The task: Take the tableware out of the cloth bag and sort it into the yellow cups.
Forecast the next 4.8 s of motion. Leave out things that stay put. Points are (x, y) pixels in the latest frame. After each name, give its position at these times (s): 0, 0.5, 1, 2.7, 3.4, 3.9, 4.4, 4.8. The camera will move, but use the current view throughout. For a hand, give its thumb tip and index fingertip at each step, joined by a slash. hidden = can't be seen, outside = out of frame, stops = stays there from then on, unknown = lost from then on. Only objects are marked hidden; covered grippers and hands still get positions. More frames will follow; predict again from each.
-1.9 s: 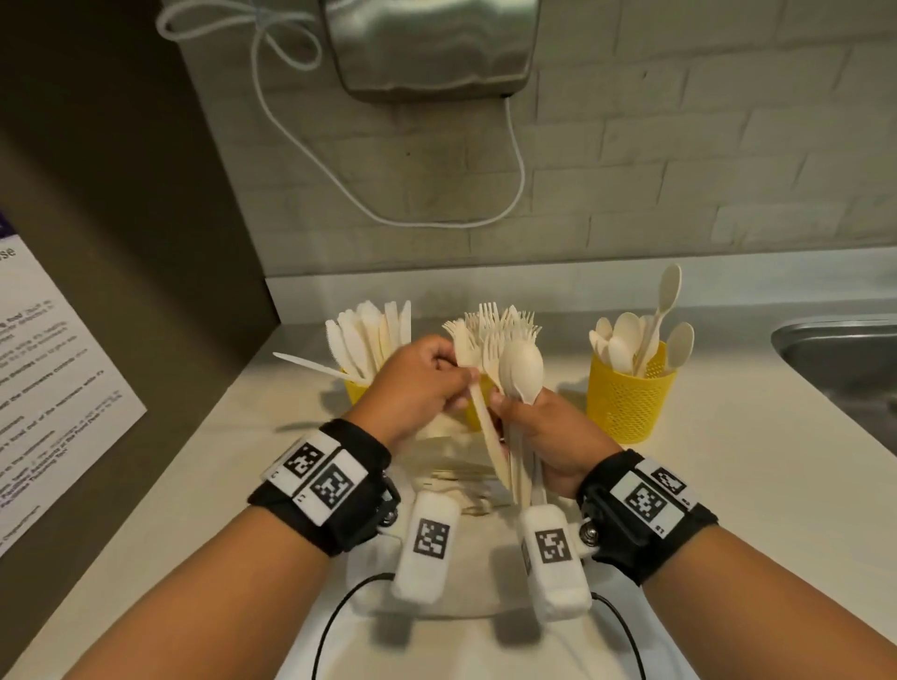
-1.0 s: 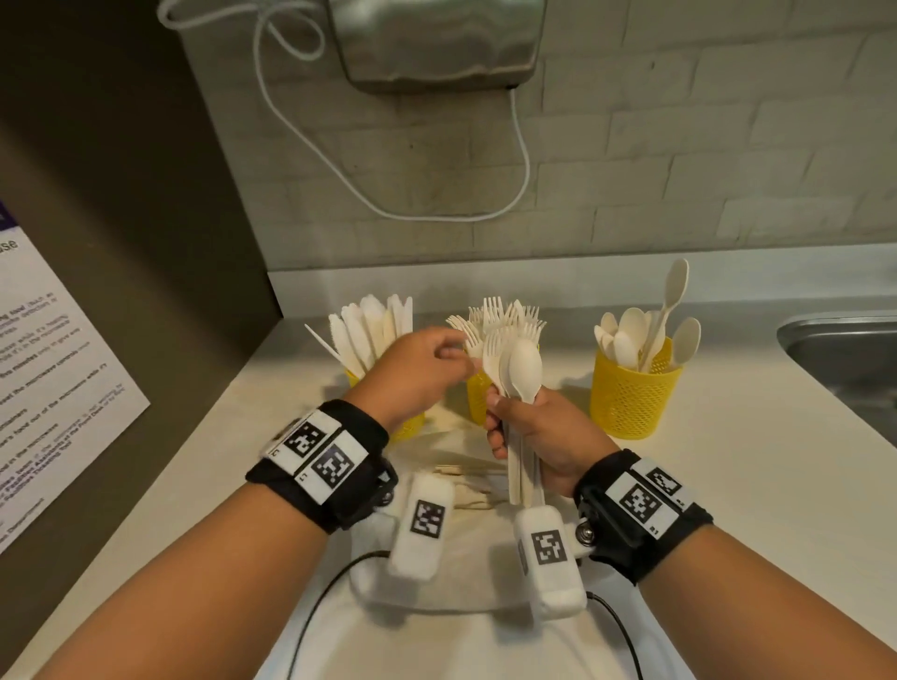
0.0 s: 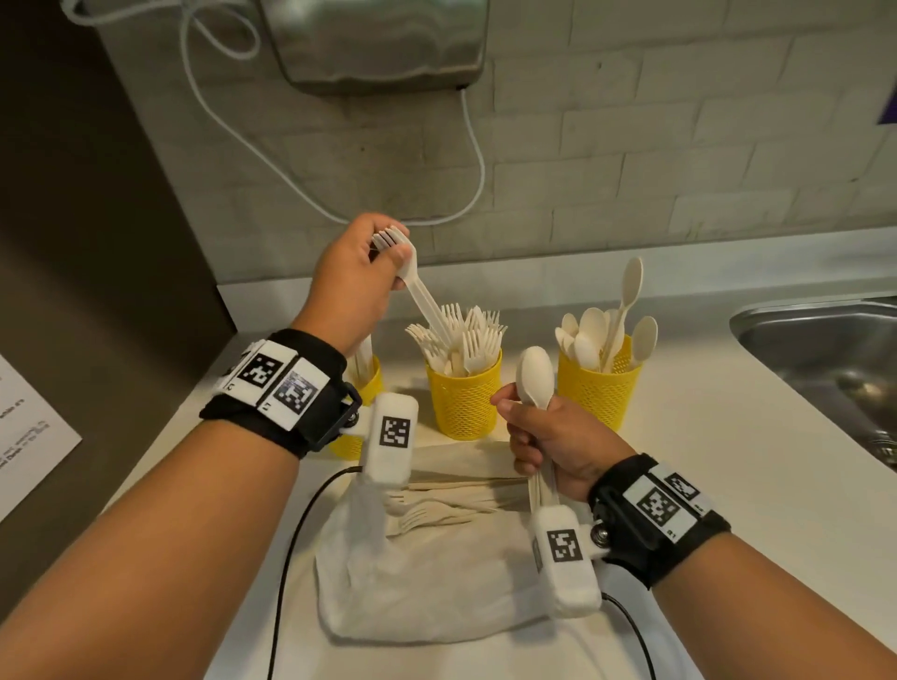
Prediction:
large bunch of mixed white cutlery: (455, 505) (455, 505) (455, 505) (455, 505) (455, 505) (390, 531) (406, 511) (415, 498)
left hand: (402, 244)/(411, 234) (451, 345)/(454, 315) unknown
right hand: (494, 404)/(497, 405) (522, 402)/(518, 389) unknown

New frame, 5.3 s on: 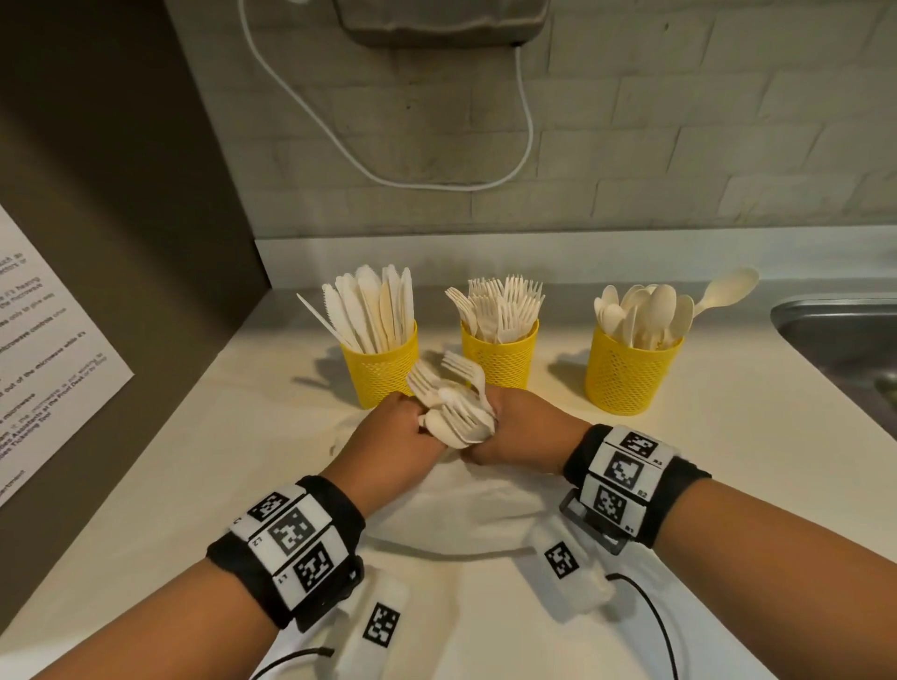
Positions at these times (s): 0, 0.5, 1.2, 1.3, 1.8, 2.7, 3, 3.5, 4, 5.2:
white cloth bag: (462, 505) (467, 493) (464, 485) (486, 489) stops
large bunch of mixed white cutlery: (460, 414) (561, 353) (510, 360) (518, 330) (551, 349) (813, 363) (751, 348) (573, 363) (591, 350) (645, 364)
white plastic spoon: hidden hidden hidden hidden (490, 341) (646, 286) (640, 292) stops
white plastic knife: hidden hidden hidden hidden hidden hidden (636, 350) (372, 233) (370, 300) hidden
left hand: (456, 420)/(460, 416) (443, 528)/(460, 481) (446, 475)/(443, 433) (463, 424)/(459, 379) (492, 342)/(500, 349) (644, 317)/(666, 279) (617, 299)/(623, 264) (356, 207)/(311, 123) (372, 307)/(361, 267) (451, 210)/(463, 195)
right hand: (460, 454)/(447, 423) (530, 364)/(531, 342) (499, 438)/(498, 415) (496, 406)/(501, 393) (497, 375)/(481, 362) (695, 368)/(701, 356) (614, 377)/(608, 360) (513, 375)/(510, 366) (492, 396)/(509, 386) (566, 373)/(560, 368)

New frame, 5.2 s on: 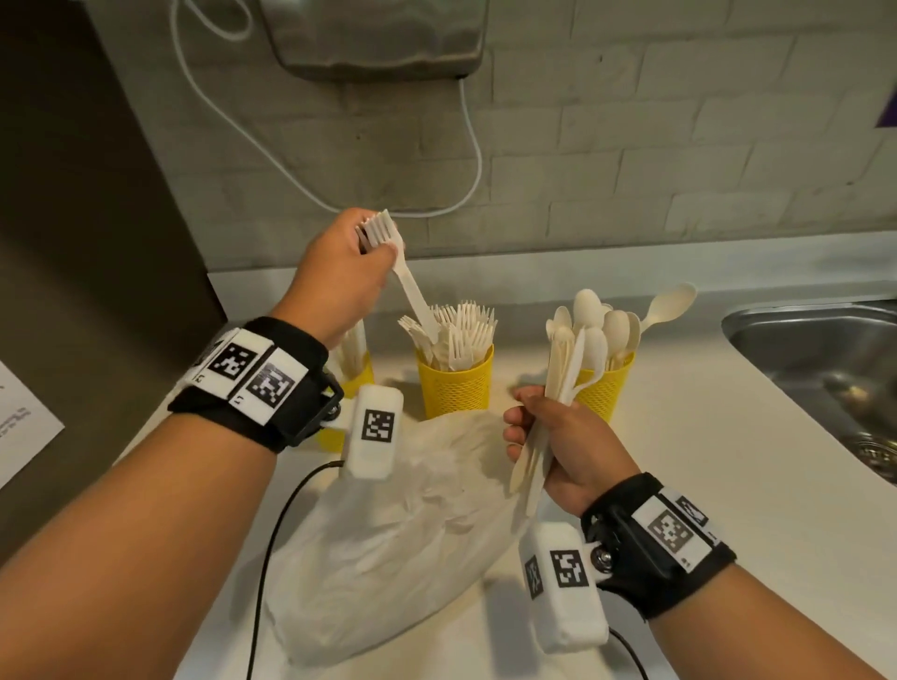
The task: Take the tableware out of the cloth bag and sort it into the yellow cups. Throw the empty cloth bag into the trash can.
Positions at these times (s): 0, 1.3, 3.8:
white cloth bag: (399, 533) (399, 533) (458, 473)
large bunch of mixed white cutlery: (551, 414) (458, 417) hidden
left hand: (392, 243)/(400, 228) (461, 442)/(466, 430) (486, 466)/(483, 423)
right hand: (520, 399)/(512, 395) (434, 374)/(408, 383) (417, 437)/(422, 464)

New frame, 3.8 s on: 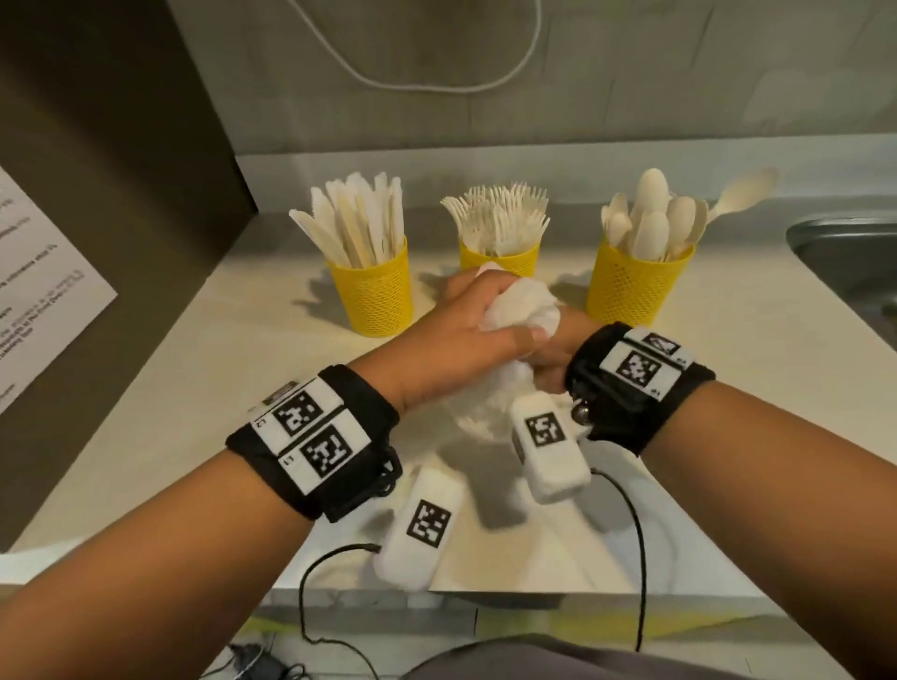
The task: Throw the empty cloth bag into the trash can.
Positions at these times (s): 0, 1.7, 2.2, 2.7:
white cloth bag: (507, 344) outside outside outside
left hand: (535, 340)/(532, 302) outside outside (556, 660)/(555, 659)
right hand: (463, 314)/(466, 341) outside outside unknown

